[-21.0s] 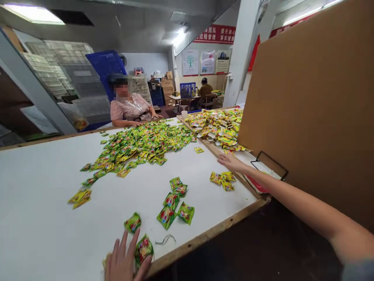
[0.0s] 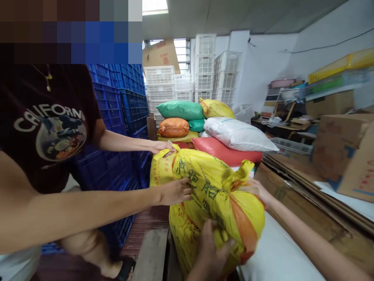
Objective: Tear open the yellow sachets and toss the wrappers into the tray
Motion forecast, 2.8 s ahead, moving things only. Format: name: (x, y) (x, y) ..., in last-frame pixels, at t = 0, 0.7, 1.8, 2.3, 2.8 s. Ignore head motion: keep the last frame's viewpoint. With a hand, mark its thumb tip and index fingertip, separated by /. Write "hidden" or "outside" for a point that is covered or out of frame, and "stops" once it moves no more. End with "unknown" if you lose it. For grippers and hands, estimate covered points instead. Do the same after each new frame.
large yellow woven sack with orange stripe: (212, 209) (218, 215) (216, 212) (217, 215) (217, 217)
left hand: (228, 236)/(222, 221) (233, 212)/(209, 183) (227, 213)/(206, 188) (228, 214)/(203, 187) (218, 213)/(204, 202)
right hand: (240, 180)/(235, 180) (243, 183)/(242, 182) (240, 180)/(240, 178) stops

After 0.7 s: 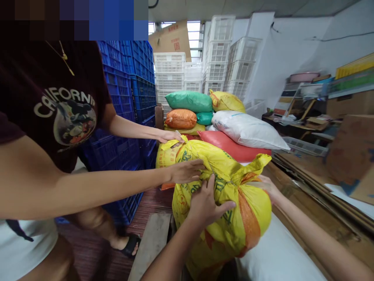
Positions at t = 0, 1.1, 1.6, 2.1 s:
left hand: (235, 204)/(213, 175) (228, 204)/(209, 179) (229, 204)/(207, 178) (220, 203)/(207, 191)

